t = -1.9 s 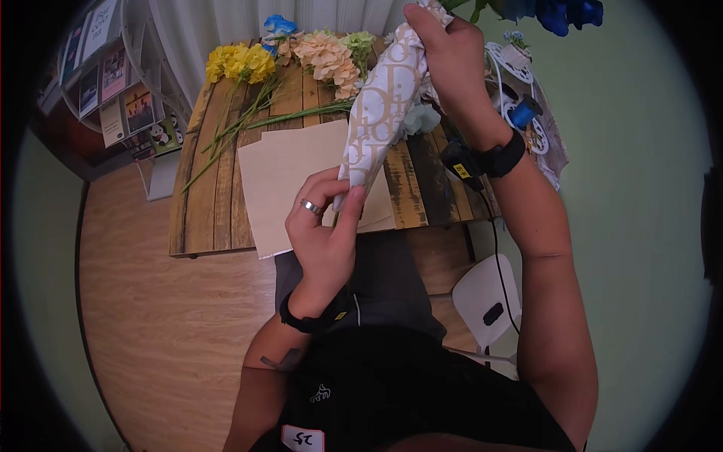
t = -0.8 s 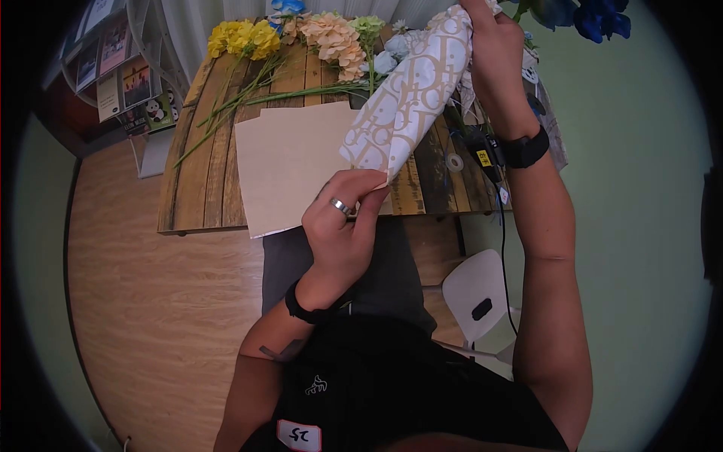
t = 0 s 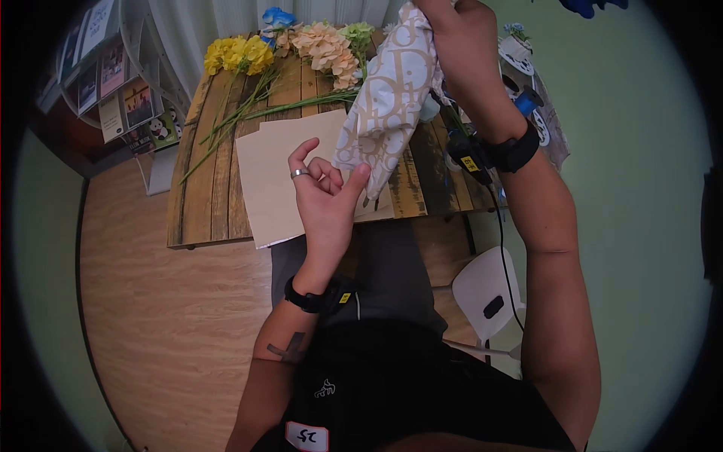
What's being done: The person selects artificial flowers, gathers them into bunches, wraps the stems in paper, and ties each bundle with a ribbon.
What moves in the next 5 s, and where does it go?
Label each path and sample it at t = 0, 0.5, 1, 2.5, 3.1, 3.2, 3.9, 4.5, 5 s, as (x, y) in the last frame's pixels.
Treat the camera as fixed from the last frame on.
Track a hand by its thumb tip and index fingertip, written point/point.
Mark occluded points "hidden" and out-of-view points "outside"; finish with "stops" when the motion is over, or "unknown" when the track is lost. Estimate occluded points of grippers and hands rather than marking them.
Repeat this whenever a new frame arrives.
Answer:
blue artificial flower bunch: (582, 6) outside outside outside outside outside outside outside outside
white and tan patterned wrapping paper: (387, 102) (391, 97) (407, 98) (371, 108) (401, 158) (398, 152) (393, 124) (386, 117) (386, 136)
left hand: (364, 167)/(333, 147) (364, 182)/(348, 153) (403, 204)/(398, 181) (395, 44)/(383, 13) (401, 75)/(418, 47) (401, 77)/(413, 50) (341, 171)/(347, 155) (354, 179)/(368, 174) (323, 161)/(361, 151)
right hand: (391, 12)/(393, 36) outside/(403, 13) outside/(415, 13) outside outside/(383, 1) outside outside outside/(377, 2) outside/(373, 7)

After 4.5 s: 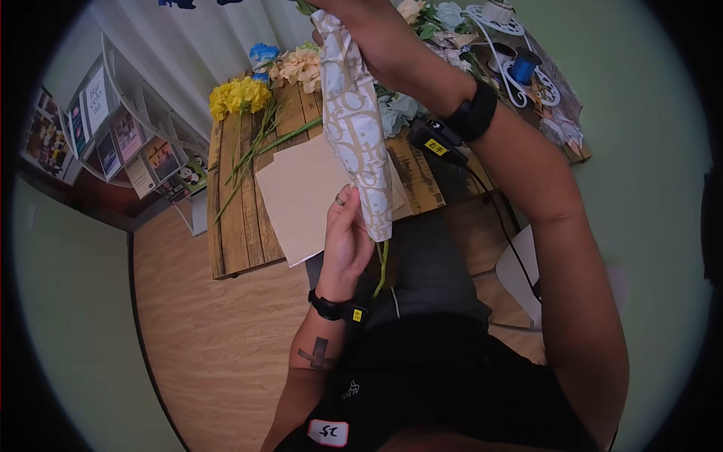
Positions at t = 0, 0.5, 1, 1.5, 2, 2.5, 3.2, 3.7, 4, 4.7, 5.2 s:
blue artificial flower bunch: (303, 6) (307, 10) (303, 15) (309, 11) (319, 4) (322, 17) outside (312, 5) (317, 10) (321, 7) (313, 9)
white and tan patterned wrapping paper: (356, 130) (361, 148) (357, 158) (344, 147) (319, 145) (330, 155) (316, 128) (321, 92) (320, 90) (320, 89) (305, 87)
left hand: (350, 191)/(363, 183) (317, 182)/(351, 164) (325, 182)/(359, 164) (291, 156)/(313, 139) (272, 132)/(266, 121) (285, 135)/(265, 109) (276, 91)/(266, 70) (300, 53)/(300, 57) (302, 49)/(299, 45) (309, 49)/(289, 36) (220, 123)/(282, 36)
right hand: (316, 18)/(309, 31) (318, 24)/(307, 38) (314, 31)/(300, 48) (313, 43)/(300, 52) (310, 39)/(304, 44) (305, 49)/(310, 59) (299, 16)/(296, 34) (302, 21)/(298, 29) (305, 24)/(302, 33) (311, 21)/(305, 23) (303, 27)/(299, 28)

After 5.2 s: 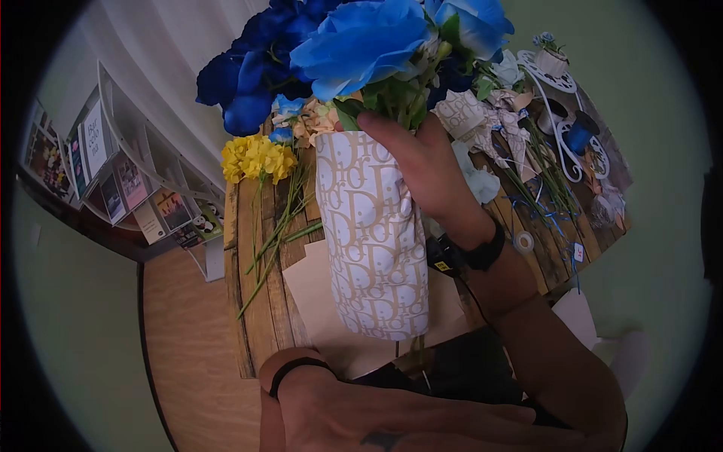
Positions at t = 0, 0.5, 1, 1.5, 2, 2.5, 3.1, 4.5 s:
blue artificial flower bunch: (382, 81) (373, 92) (366, 94) (395, 76) (400, 74) (423, 60) (420, 61) (429, 55)
white and tan patterned wrapping paper: (373, 232) (366, 243) (362, 246) (384, 245) (389, 228) (390, 231) (400, 230) (421, 237)
left hand: outside/(461, 430) outside/(344, 414) outside/(250, 364) (347, 192)/(333, 159) (347, 168)/(321, 148) (374, 167)/(344, 119) (341, 177)/(345, 167) (392, 215)/(420, 189)
right hand: (369, 118)/(355, 110) (362, 132)/(351, 114) (358, 132)/(345, 113) (381, 117)/(363, 104) (382, 112)/(368, 107) (401, 96)/(381, 93) (401, 90)/(386, 100) (416, 81)/(392, 86)

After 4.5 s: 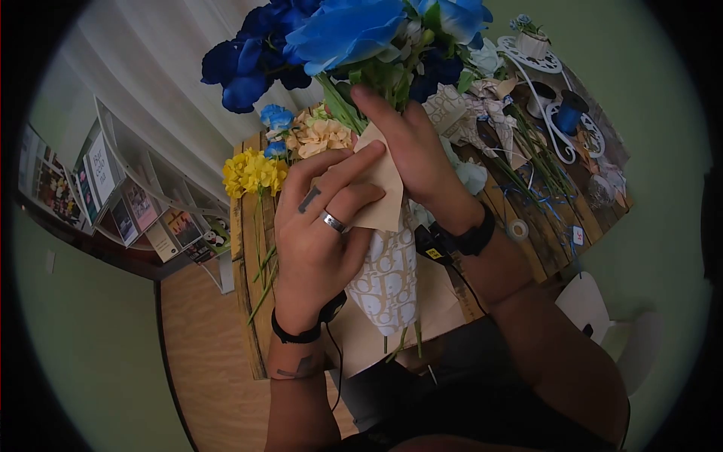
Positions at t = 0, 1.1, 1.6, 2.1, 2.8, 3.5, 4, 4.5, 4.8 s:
blue artificial flower bunch: (373, 66) (412, 46) (411, 46) (419, 47) (395, 52) (381, 64) (375, 68) (363, 77) (338, 70)
white and tan patterned wrapping paper: (383, 235) (386, 220) (379, 225) (364, 206) (389, 226) (387, 231) (388, 230) (386, 231) (364, 220)
left hand: (358, 217)/(374, 192) (329, 214)/(314, 190) (345, 225)/(334, 186) (309, 176)/(301, 157) (359, 214)/(366, 182) (367, 180)/(374, 182) (366, 187)/(374, 169) (378, 199)/(385, 180) (354, 183)/(360, 159)
right hand: (360, 94)/(346, 100) (395, 77)/(368, 79) (394, 73)/(369, 81) (393, 77)/(371, 81) (378, 91)/(363, 104) (367, 100)/(344, 114) (358, 108)/(342, 127) (334, 132)/(345, 136) (349, 124)/(332, 120)

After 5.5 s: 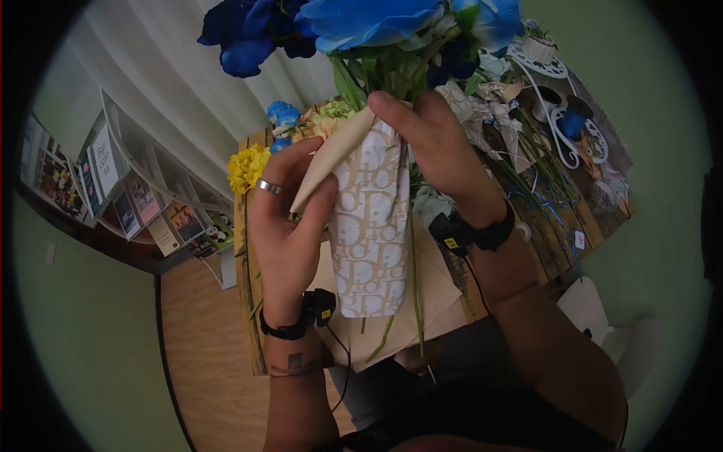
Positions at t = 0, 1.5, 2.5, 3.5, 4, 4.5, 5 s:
blue artificial flower bunch: (384, 56) (383, 60) (377, 71) (369, 77) (371, 73) (363, 75) (371, 77)
white and tan patterned wrapping paper: (368, 212) (377, 222) (387, 230) (367, 231) (378, 230) (380, 229) (387, 230)
left hand: (333, 183)/(312, 141) (328, 197)/(330, 181) (350, 181)/(344, 153) (346, 198)/(321, 145) (366, 204)/(348, 165) (352, 188)/(347, 163) (377, 188)/(352, 169)
right hand: (377, 96)/(366, 104) (363, 121)/(358, 104) (359, 113)/(354, 115) (352, 117)/(353, 106) (354, 115)/(353, 106) (347, 118)/(347, 122) (349, 112)/(347, 118)

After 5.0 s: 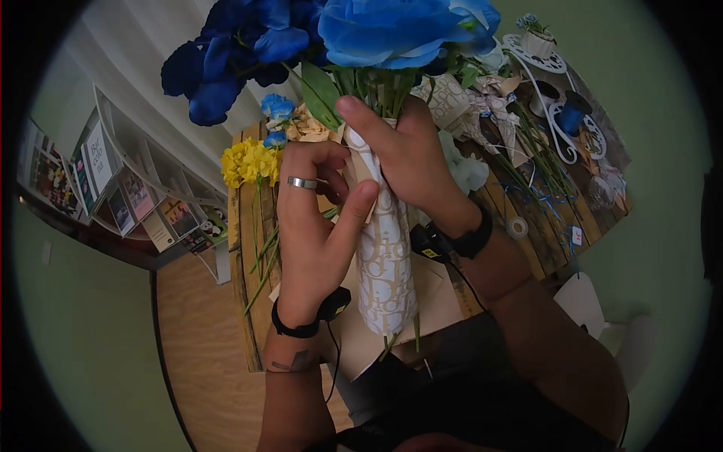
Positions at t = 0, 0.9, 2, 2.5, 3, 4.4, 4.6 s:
blue artificial flower bunch: (367, 68) (378, 54) (367, 72) (362, 76) (327, 66) (343, 46) (355, 39)
white and tan patterned wrapping paper: (383, 226) (398, 213) (389, 218) (384, 217) (370, 207) (374, 196) (376, 191)
left hand: (373, 183)/(347, 162) (389, 180)/(354, 115) (383, 183)/(386, 169) (368, 182)/(376, 166) (354, 175)/(361, 154) (355, 176)/(354, 147) (353, 171)/(346, 151)
right hand: (344, 104)/(342, 111) (357, 89)/(355, 87) (340, 109)/(338, 106) (362, 133)/(349, 117) (353, 127)/(339, 103) (345, 115)/(341, 113) (354, 103)/(348, 100)

